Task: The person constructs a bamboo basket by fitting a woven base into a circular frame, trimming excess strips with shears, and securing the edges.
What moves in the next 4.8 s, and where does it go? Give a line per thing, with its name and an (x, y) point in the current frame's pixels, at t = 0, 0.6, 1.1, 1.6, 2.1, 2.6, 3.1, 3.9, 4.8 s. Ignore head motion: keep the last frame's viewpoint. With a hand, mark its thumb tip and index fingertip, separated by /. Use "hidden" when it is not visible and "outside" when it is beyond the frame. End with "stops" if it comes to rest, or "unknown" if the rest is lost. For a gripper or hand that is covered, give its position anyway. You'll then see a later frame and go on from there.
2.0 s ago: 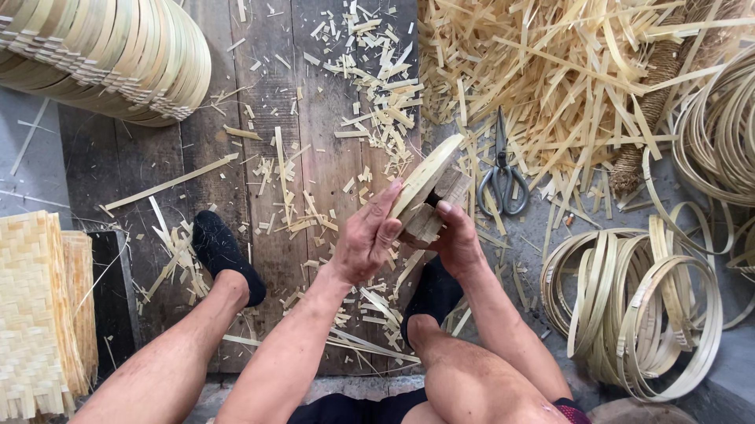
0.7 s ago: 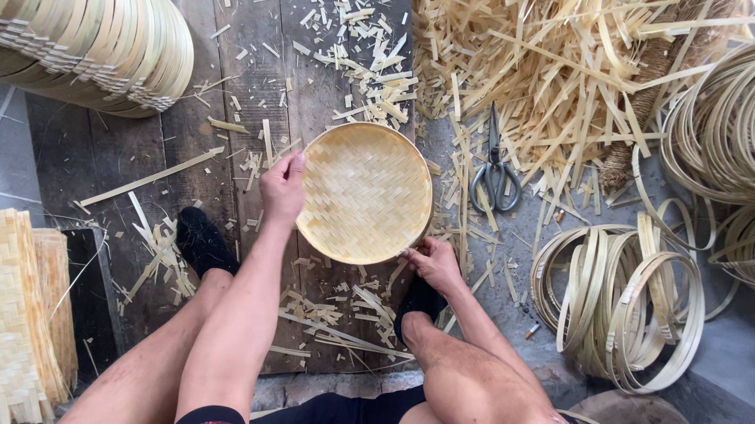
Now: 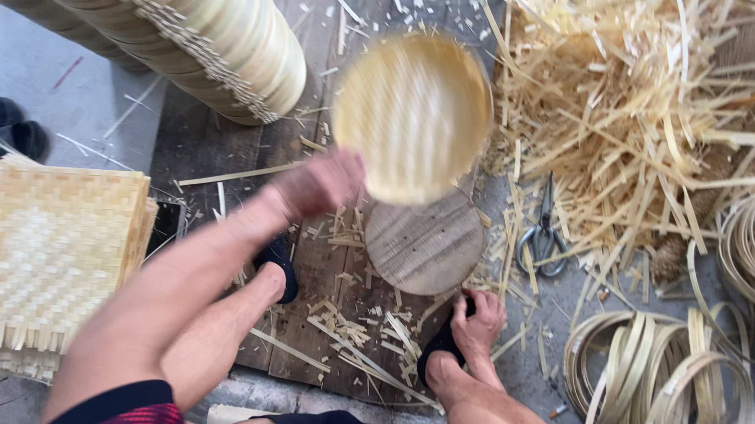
round woven bamboo basket: (412, 118) (246, 26) outside outside outside hidden hidden hidden hidden
round wooden disc mold: (425, 238) (425, 238) (425, 238) (425, 238) (416, 219) (401, 211) hidden hidden hidden
square woven bamboo mat: (65, 250) (65, 250) (65, 250) (65, 250) (65, 250) outside (391, 239) (403, 210) (400, 218)
left hand: (339, 164)/(335, 165) outside outside outside (150, 251)/(77, 219) (154, 249)/(139, 227) (377, 282)/(384, 266) (369, 190)/(356, 139) (347, 226)/(341, 205)
right hand: (459, 300)/(464, 293) (465, 295)/(466, 288) (466, 291)/(467, 285) (466, 290)/(469, 283) (444, 261)/(432, 269) (434, 276)/(422, 278) (499, 246)/(471, 245) (432, 286)/(425, 299) (452, 237)/(457, 237)

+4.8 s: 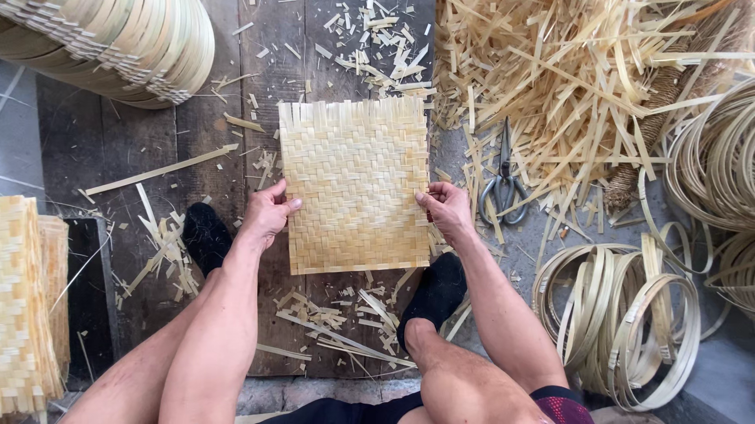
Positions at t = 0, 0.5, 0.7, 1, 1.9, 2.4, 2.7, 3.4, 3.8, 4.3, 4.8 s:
square woven bamboo mat: (356, 186) (357, 183) (357, 182) (356, 181) (359, 165) (382, 166) (368, 184) stops
thin bamboo hoop: hidden hidden hidden hidden outside outside (548, 381) (484, 277) (503, 335) (395, 167) (388, 221)
left hand: (301, 201)/(290, 178) (297, 199)/(291, 193) (295, 198)/(291, 192) (295, 197)/(290, 192) (307, 181)/(293, 167) (314, 176)/(277, 159) (387, 192)/(381, 168) (443, 218)/(475, 218) (385, 216)/(397, 276) (278, 182)/(301, 191) (287, 173)/(293, 199)
right hand: (416, 194)/(422, 193) (418, 192)/(423, 193) (418, 191)/(422, 194) (417, 194)/(420, 194) (644, 342)/(648, 336) (628, 256)/(652, 253) unknown

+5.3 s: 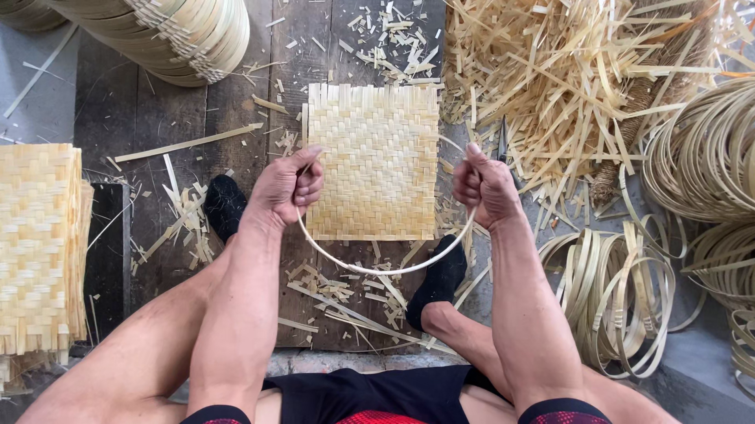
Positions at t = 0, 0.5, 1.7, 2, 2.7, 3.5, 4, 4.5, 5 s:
square woven bamboo mat: (372, 163) (372, 163) (372, 163) (372, 163) (372, 163) (372, 163) (372, 163) (369, 150) (368, 145)
thin bamboo hoop: (385, 200) (376, 162) (364, 169) (366, 167) (367, 167) (366, 167) (365, 163) stops
left hand: (315, 149)/(313, 170) (283, 149)/(303, 162) (308, 173)/(302, 168) (311, 169)/(306, 166) (308, 159)/(302, 162) (308, 160)/(305, 166) (308, 163)/(302, 161) (312, 167)/(307, 164) (371, 110)/(366, 109)
right hand: (477, 143)/(470, 174) (468, 140)/(452, 155) (421, 170)/(427, 166) (423, 169)/(430, 165) (427, 171)/(430, 168) (424, 172)/(427, 169) (424, 174)/(429, 167) (422, 172)/(431, 171) (357, 225)/(344, 174)

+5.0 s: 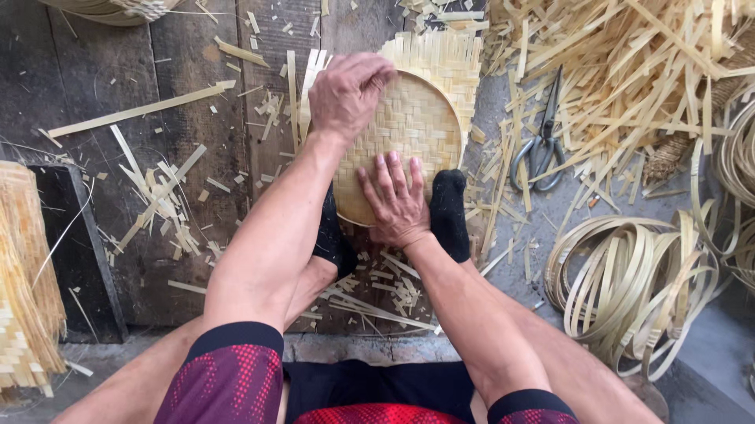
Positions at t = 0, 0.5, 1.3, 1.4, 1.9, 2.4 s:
square woven bamboo mat: (392, 135) (389, 134) (382, 148) (382, 148) (382, 150) (384, 129)
thin bamboo hoop: (392, 147) (388, 149) (381, 151) (381, 151) (382, 152) (384, 132)
left hand: (396, 79)/(388, 72) (390, 71)/(385, 80) (389, 65)/(372, 85) (364, 49)/(360, 66) (318, 54)/(336, 80) (314, 123)/(305, 107)
right hand: (373, 216)/(359, 162) (344, 218)/(343, 179) (413, 67)/(415, 98) (417, 64)/(420, 100) (453, 75)/(443, 93) (559, 198)/(565, 194)

